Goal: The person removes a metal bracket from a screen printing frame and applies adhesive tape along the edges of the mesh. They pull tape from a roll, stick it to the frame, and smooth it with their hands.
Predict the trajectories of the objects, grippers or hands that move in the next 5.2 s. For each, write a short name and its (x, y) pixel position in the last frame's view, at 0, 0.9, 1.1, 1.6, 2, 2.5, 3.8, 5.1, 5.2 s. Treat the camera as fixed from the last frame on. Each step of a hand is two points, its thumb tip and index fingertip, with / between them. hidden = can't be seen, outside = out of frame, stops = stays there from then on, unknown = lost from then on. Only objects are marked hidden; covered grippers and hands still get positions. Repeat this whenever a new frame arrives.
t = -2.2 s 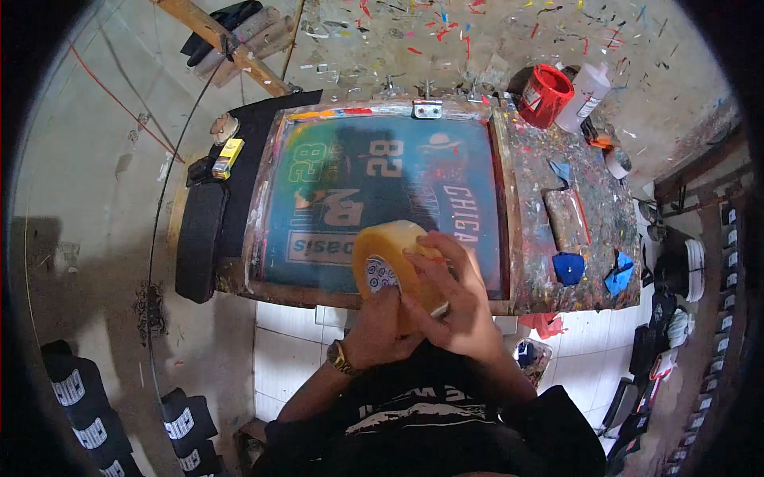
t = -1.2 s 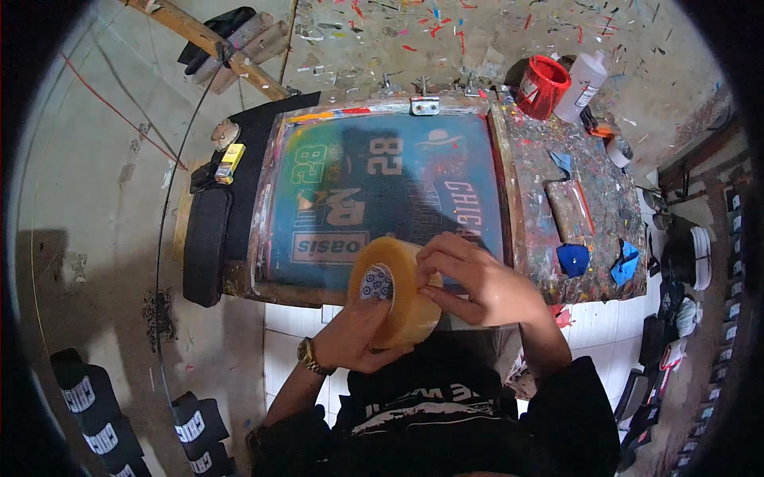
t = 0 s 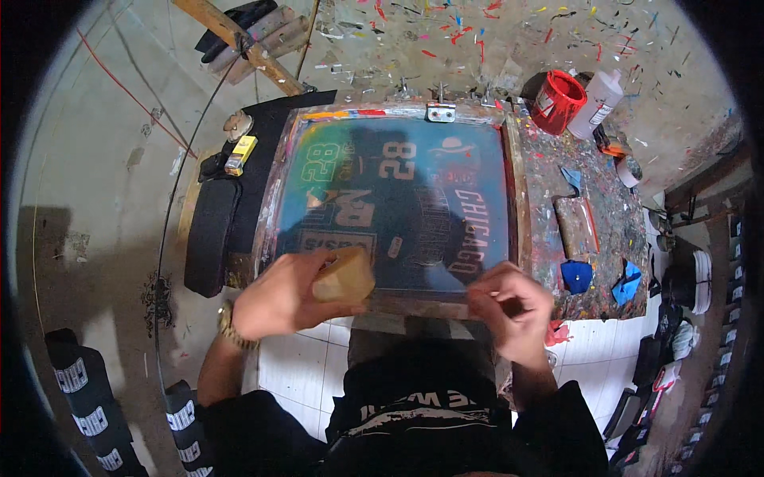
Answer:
roll of clear yellowish tape: (341, 278) (251, 291) (252, 269) (289, 217) (320, 254) (314, 259) (330, 282) (301, 277) (301, 276)
short strip of clear tape: (420, 301) (514, 362) (523, 156) (557, 5) hidden hidden hidden hidden hidden
left hand: (360, 323)/(345, 268) (280, 432)/(292, 429) (283, 408)/(279, 377) (301, 237)/(308, 220) (325, 267)/(330, 250) (303, 256)/(304, 244) (313, 275)/(316, 264) (266, 258)/(271, 245) (266, 256)/(271, 244)
right hand: (467, 305)/(469, 300) (573, 395)/(564, 378) (548, 135)/(547, 132) outside (533, 78)/(549, 71) (509, 368)/(502, 381) (444, 266)/(443, 252) (501, 364)/(500, 368) (505, 354)/(507, 357)

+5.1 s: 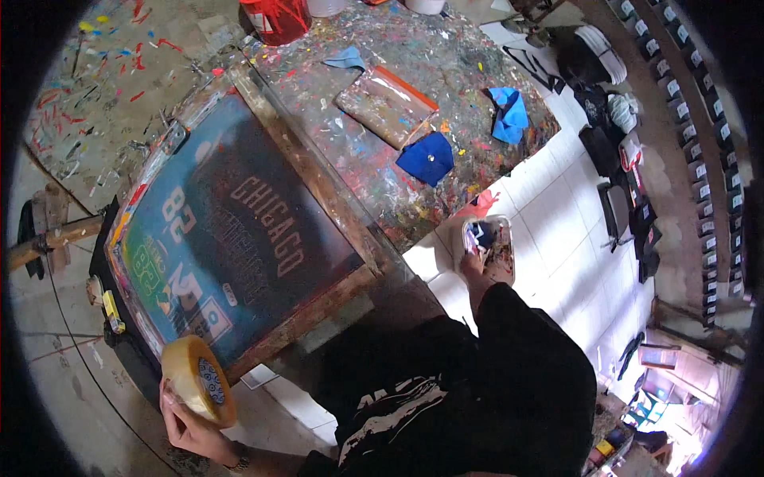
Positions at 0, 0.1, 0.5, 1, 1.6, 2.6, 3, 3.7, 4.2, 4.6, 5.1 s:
roll of clear yellowish tape: (199, 382) (198, 381) (210, 376) (215, 360) (206, 368) (238, 326) (240, 321) (240, 330) (238, 361) (212, 407) (188, 449)
long strip of clear tape: hidden hidden hidden hidden hidden hidden hidden (221, 322) (196, 316) (206, 290) (379, 460)
left hand: (166, 397)/(164, 380) (164, 397)/(163, 380) (178, 398)/(173, 384) (180, 396)/(174, 384) (178, 391)/(174, 376) (218, 349)/(207, 342) (222, 341)/(208, 333) (236, 357)/(204, 339) (222, 392)/(206, 376) (198, 420)/(177, 401) outside
right hand: (460, 255)/(463, 258) (456, 244)/(461, 245) (457, 264)/(467, 269) (269, 303)/(258, 298) (283, 296)/(270, 284) (260, 368)/(210, 302) (258, 352)/(207, 317) (230, 314)/(223, 302) (181, 293)/(187, 283) (289, 92)/(296, 84) (588, 161)/(590, 148)

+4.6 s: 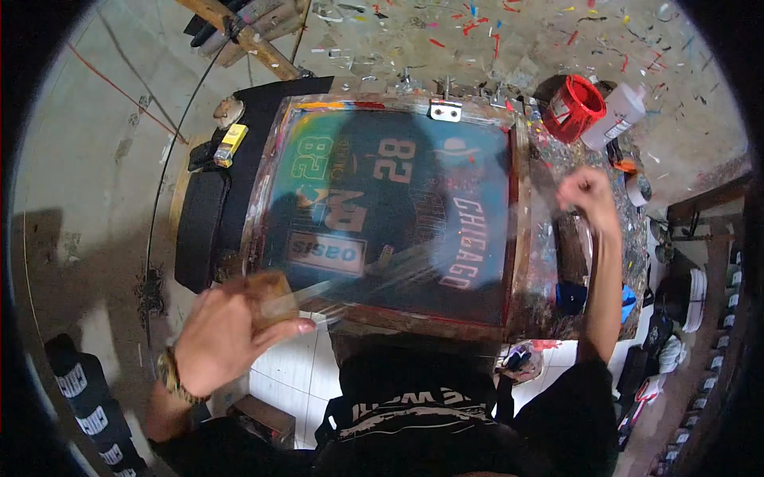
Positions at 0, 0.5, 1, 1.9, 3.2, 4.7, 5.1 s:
roll of clear yellowish tape: (263, 308) (220, 325) (219, 335) (303, 166) (310, 167) stops
long strip of clear tape: (424, 254) (488, 451) (499, 449) (511, 232) (431, 224) (427, 233) (428, 234)
left hand: (297, 329)/(273, 290) (263, 470)/(253, 436) (261, 476)/(249, 444) (387, 185)/(358, 143) (424, 295)/(418, 290) (424, 303)/(408, 290) (422, 303)/(408, 289)
right hand: (558, 193)/(564, 192) (645, 367)/(649, 362) (625, 320)/(628, 323) (527, 193)/(523, 185) (448, 170)/(446, 165) (448, 179)/(446, 169) (448, 178)/(448, 170)

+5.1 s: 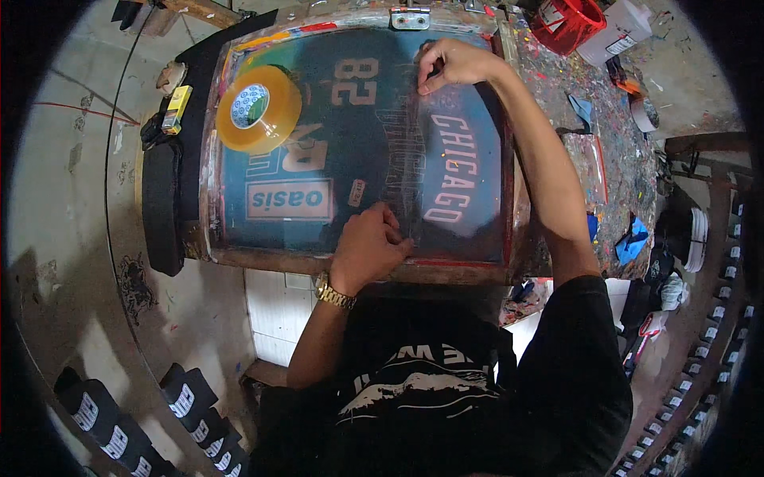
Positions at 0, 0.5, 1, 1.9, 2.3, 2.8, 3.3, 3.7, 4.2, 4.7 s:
long strip of clear tape: (406, 161) (410, 161) (407, 162) (407, 160) (407, 160) (406, 156) (402, 136) (392, 147) (430, 200) hidden
left hand: (409, 243)/(391, 228) (409, 245)/(392, 231) (409, 243)/(391, 229) (409, 245)/(392, 241) (412, 239)/(393, 241) (409, 226)/(397, 235) (376, 208)/(367, 218) (399, 181)/(390, 164) (414, 183)/(416, 135) (390, 231)/(404, 163)
right hand: (423, 95)/(422, 86) (425, 93)/(423, 86) (424, 95)/(424, 87) (424, 92)/(422, 82) (427, 89)/(423, 80) (424, 91)/(424, 86) (446, 57)/(437, 48) (421, 142)/(400, 119) (444, 225)/(416, 189) (435, 286)/(435, 150)

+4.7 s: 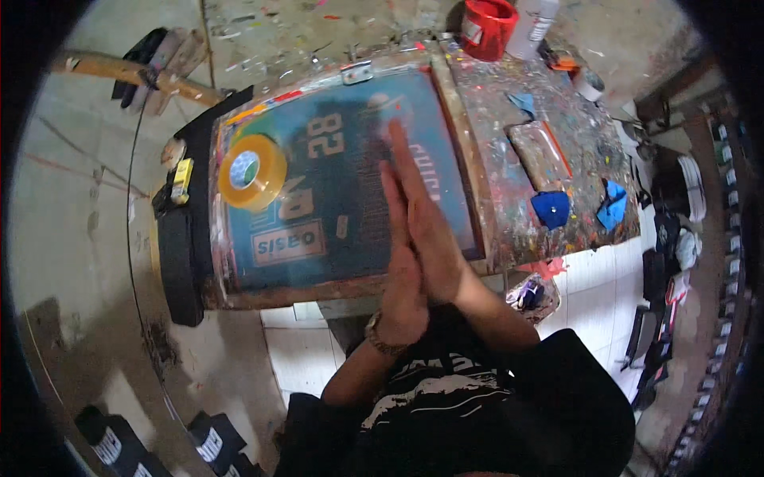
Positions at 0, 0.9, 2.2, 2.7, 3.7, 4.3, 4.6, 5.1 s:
roll of clear yellowish tape: (252, 172) (252, 172) (283, 344) (203, 317) (221, 257) (254, 163) stops
long strip of clear tape: hidden hidden (349, 205) (498, 370) (534, 213) (372, 223) (377, 159) (381, 179)
left hand: (360, 238)/(365, 187) (282, 195)/(252, 174) (283, 331)/(281, 314) (262, 400)/(242, 358) (244, 285)/(234, 263) (314, 157)/(287, 127) (414, 245)/(419, 210) (392, 253)/(385, 250)
right hand: (385, 257)/(373, 164) (552, 303)/(552, 317) (403, 117)/(404, 116) (648, 215)/(650, 209) (559, 196)/(561, 188) (408, 172)/(363, 185) (364, 105)/(353, 99) (381, 113)/(375, 115)

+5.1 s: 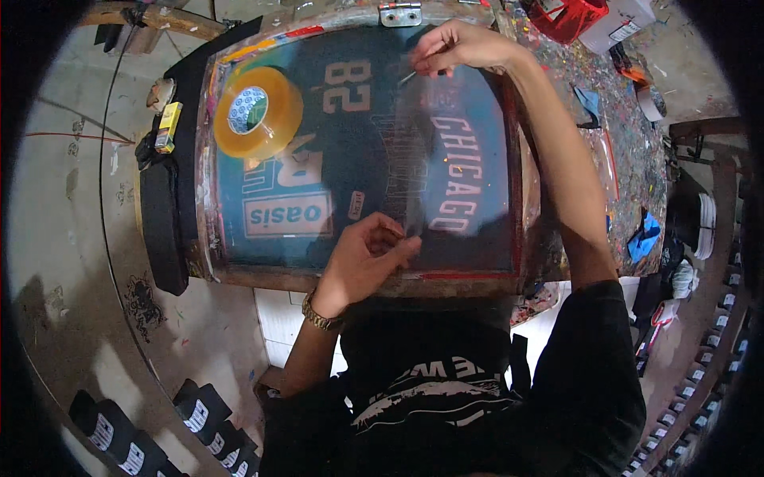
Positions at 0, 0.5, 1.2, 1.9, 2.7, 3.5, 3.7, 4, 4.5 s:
long strip of clear tape: (412, 153) (412, 158) (410, 156) (412, 165) stops
right hand: (424, 70)/(415, 70) (424, 81)/(422, 77) (430, 80)/(420, 74) (425, 88)/(431, 81) (426, 88)/(422, 83) stops

